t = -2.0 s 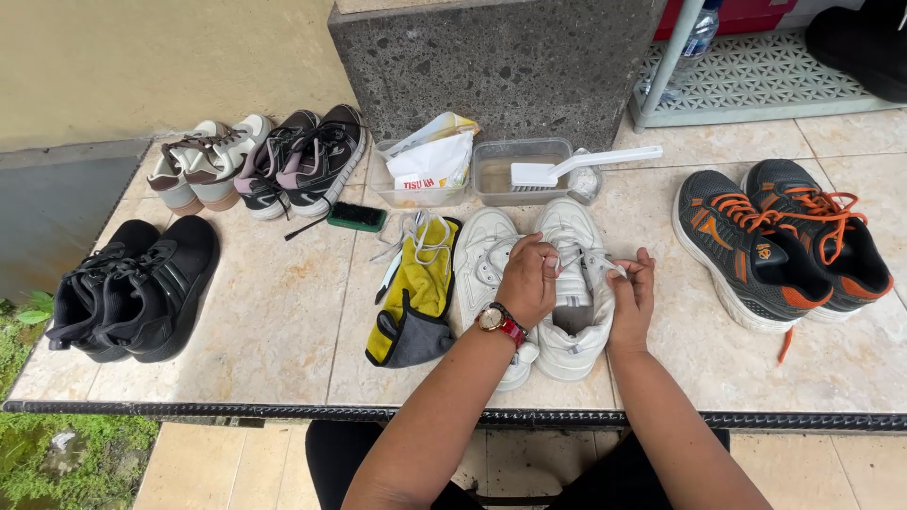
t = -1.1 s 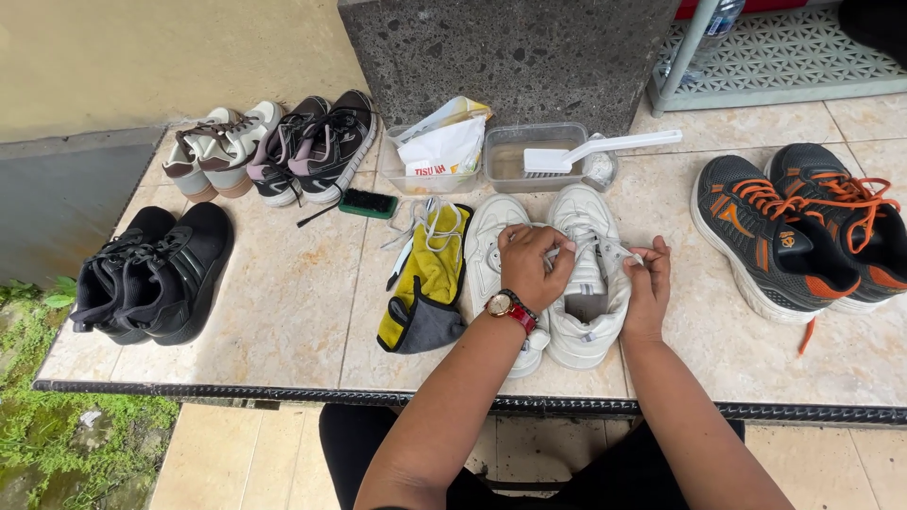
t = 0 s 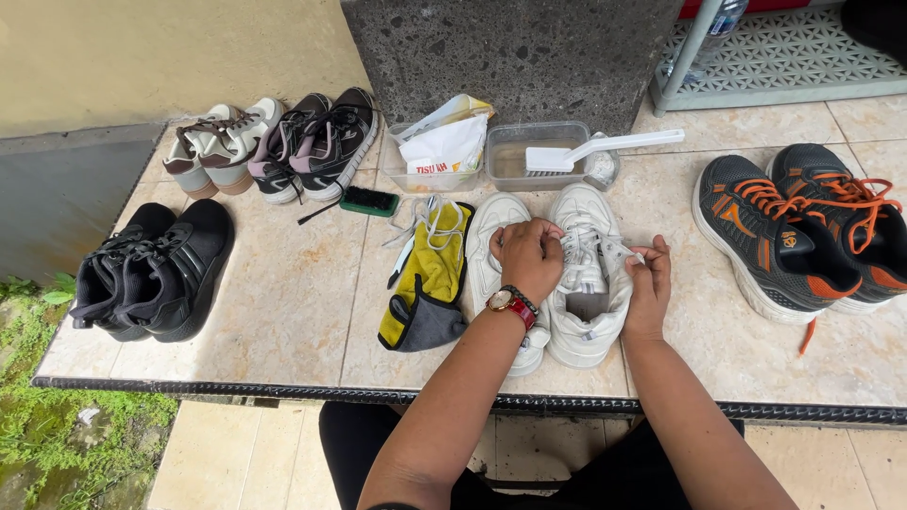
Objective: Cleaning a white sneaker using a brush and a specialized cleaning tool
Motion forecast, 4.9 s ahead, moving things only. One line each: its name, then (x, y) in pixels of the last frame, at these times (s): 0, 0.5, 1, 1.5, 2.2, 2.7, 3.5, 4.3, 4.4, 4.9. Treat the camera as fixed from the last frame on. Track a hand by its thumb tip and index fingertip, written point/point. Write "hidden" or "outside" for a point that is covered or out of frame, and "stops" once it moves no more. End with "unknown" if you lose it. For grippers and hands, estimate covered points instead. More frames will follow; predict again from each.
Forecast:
white shoelace: (590, 245) (585, 243) (583, 241) (575, 242) stops
left hand: (556, 240)/(558, 238) (554, 240)/(563, 228) (565, 258)/(564, 229) (554, 252)/(555, 231) stops
right hand: (631, 260)/(632, 252) (604, 263)/(622, 250) (606, 236)/(607, 225) (578, 251)/(586, 239) (565, 245)/(571, 233) (604, 234)/(614, 229) (565, 249)/(573, 233) (570, 246)/(570, 237) stops

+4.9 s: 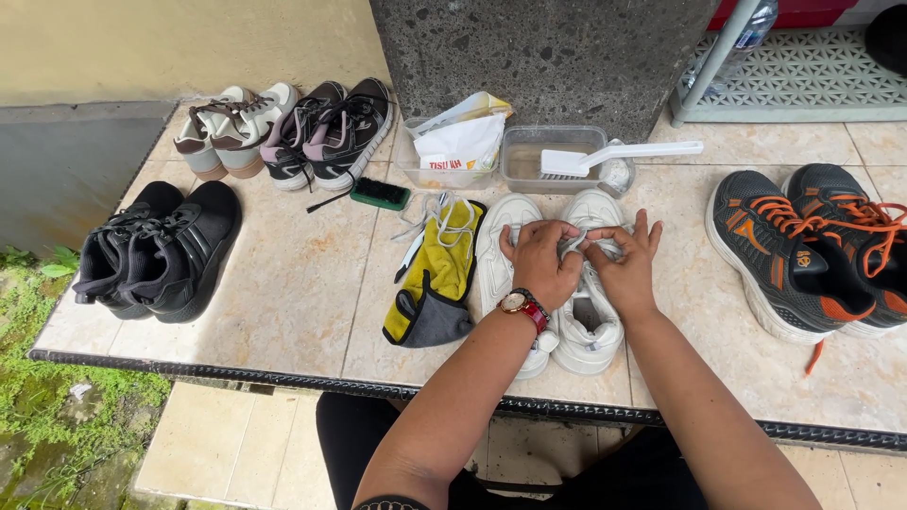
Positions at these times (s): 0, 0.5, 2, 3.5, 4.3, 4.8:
white shoelace: (585, 242) (587, 242) (591, 241) (596, 248) (594, 257) (611, 249)
left hand: (573, 253)/(575, 235) (571, 254)/(574, 236) (572, 252)/(577, 230) (575, 242)/(580, 235) (557, 232)/(573, 231) (586, 249)/(586, 239)
right hand: (586, 245)/(591, 236) (589, 243)/(596, 236) (596, 243)/(597, 240) (596, 255)/(600, 248) (609, 242)/(611, 231) (622, 239)/(620, 227)

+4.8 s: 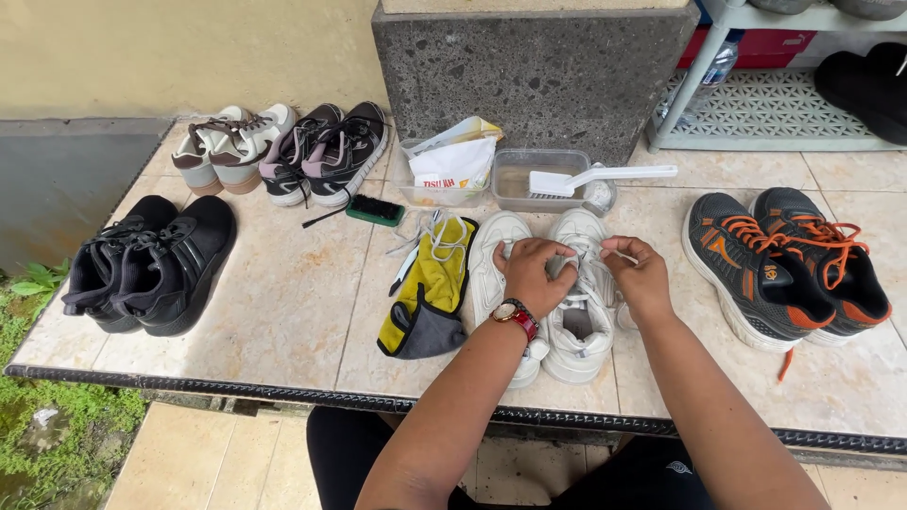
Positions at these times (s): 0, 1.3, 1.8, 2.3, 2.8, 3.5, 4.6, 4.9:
white shoelace: (595, 266) (596, 256) (585, 245) (555, 264) (556, 264) (622, 220) (589, 269) (609, 262)
left hand: (572, 266)/(572, 257) (548, 253)/(559, 249) (563, 245)/(572, 227) (555, 240)/(566, 254) (582, 258)/(561, 239) (571, 263)/(574, 247) (555, 265)/(565, 248) (577, 272)/(574, 253)
right hand: (605, 256)/(604, 245) (632, 183)/(633, 180) (535, 288)/(525, 272) (585, 272)/(571, 236) (581, 248)/(574, 239) (643, 182)/(640, 183) (593, 268)/(587, 257) (616, 245)/(603, 240)

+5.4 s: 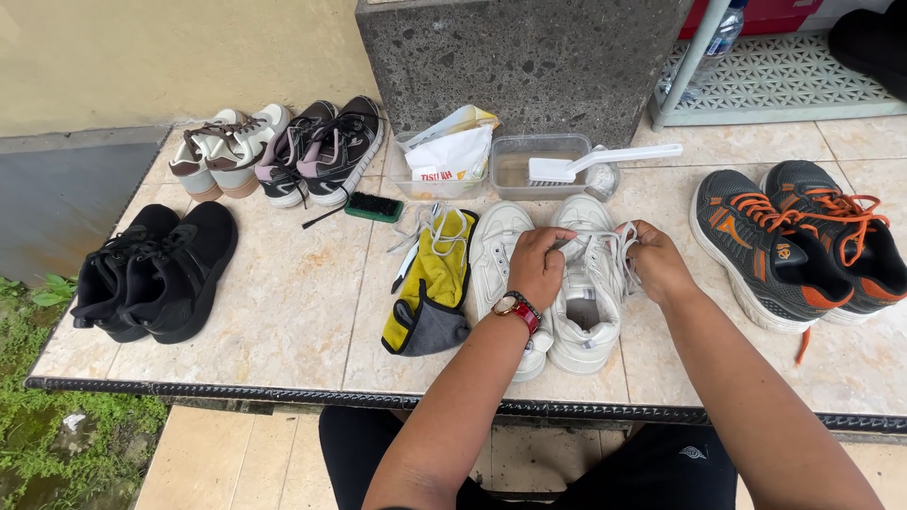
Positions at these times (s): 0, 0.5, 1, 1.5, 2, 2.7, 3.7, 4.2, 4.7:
white shoelace: (618, 251) (632, 244) (610, 247) (630, 246) (620, 252) (619, 254) (602, 254) stops
left hand: (550, 255)/(572, 237) (550, 254)/(571, 236) (553, 254)/(571, 235) (546, 246)/(566, 229) (566, 243)/(569, 225) (550, 224)/(551, 226) (558, 240)/(558, 231) (554, 238)/(554, 233) (552, 237)/(551, 233)
right hand: (621, 248)/(610, 238) (651, 226)/(650, 213) (616, 245)/(609, 244) (646, 228)/(644, 217) (624, 249)/(624, 245) (617, 253)/(622, 245) (593, 256)/(599, 246) (586, 259)/(589, 242) (588, 261)/(582, 245)

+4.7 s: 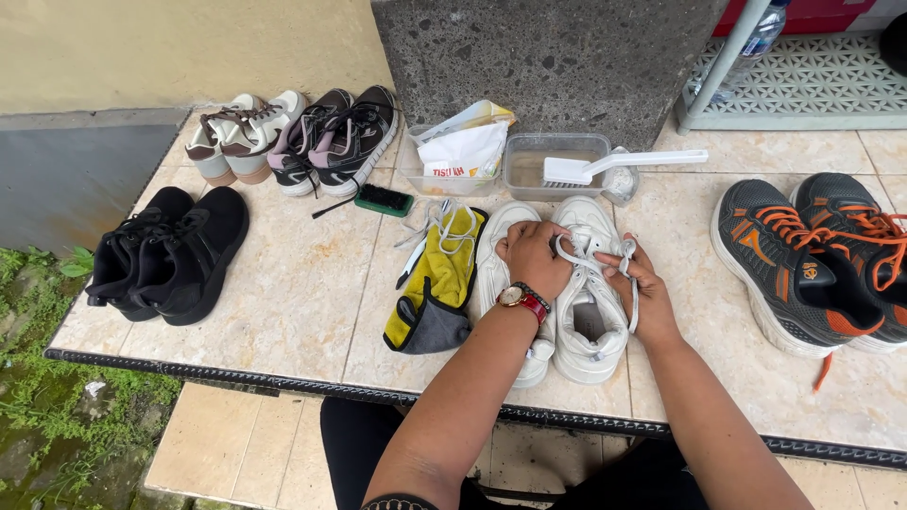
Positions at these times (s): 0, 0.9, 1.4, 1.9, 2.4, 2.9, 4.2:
white shoelace: (609, 262) (600, 256) (609, 250) (613, 246) (607, 255) (683, 259) (628, 287)
left hand: (566, 241)/(565, 237) (565, 238)/(563, 237) (547, 231)/(547, 223) (524, 219)/(534, 211) (574, 231)/(582, 219) (565, 237)/(571, 232) (559, 237)/(570, 231)
right hand: (601, 269)/(596, 252) (603, 256)/(585, 243) (611, 248)/(594, 243) (601, 255)/(595, 237) (582, 277)/(581, 257) (677, 254)/(683, 249) (631, 308)/(635, 267)

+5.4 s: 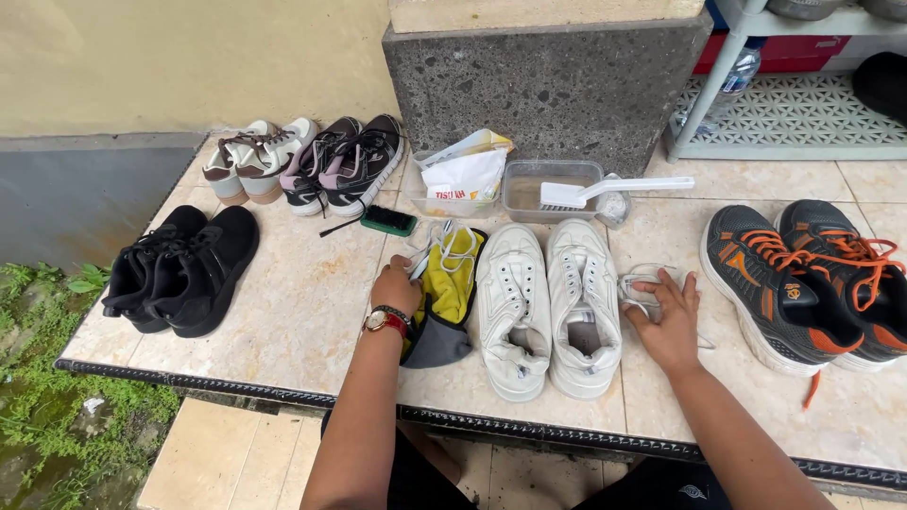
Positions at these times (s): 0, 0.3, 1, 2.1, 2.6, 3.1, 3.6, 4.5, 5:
black and white toothbrush: (422, 259) (422, 244) (416, 237) (646, 237) (648, 227) (657, 238) stops
left hand: (417, 281)/(408, 268) (411, 251)/(407, 236) (373, 236)/(382, 238) (615, 299)/(618, 285) (586, 313)/(554, 270) (573, 306)/(558, 273) (559, 301)/(559, 273) (519, 304)/(522, 274) (526, 315)/(530, 292)
right hand: (624, 308)/(634, 288) (629, 306)/(637, 290) (632, 304)/(637, 295) (628, 248)/(618, 249) (658, 244)/(658, 233) (571, 306)/(582, 243) (602, 320)/(599, 274) (606, 293)/(608, 283) (602, 293)/(600, 280)

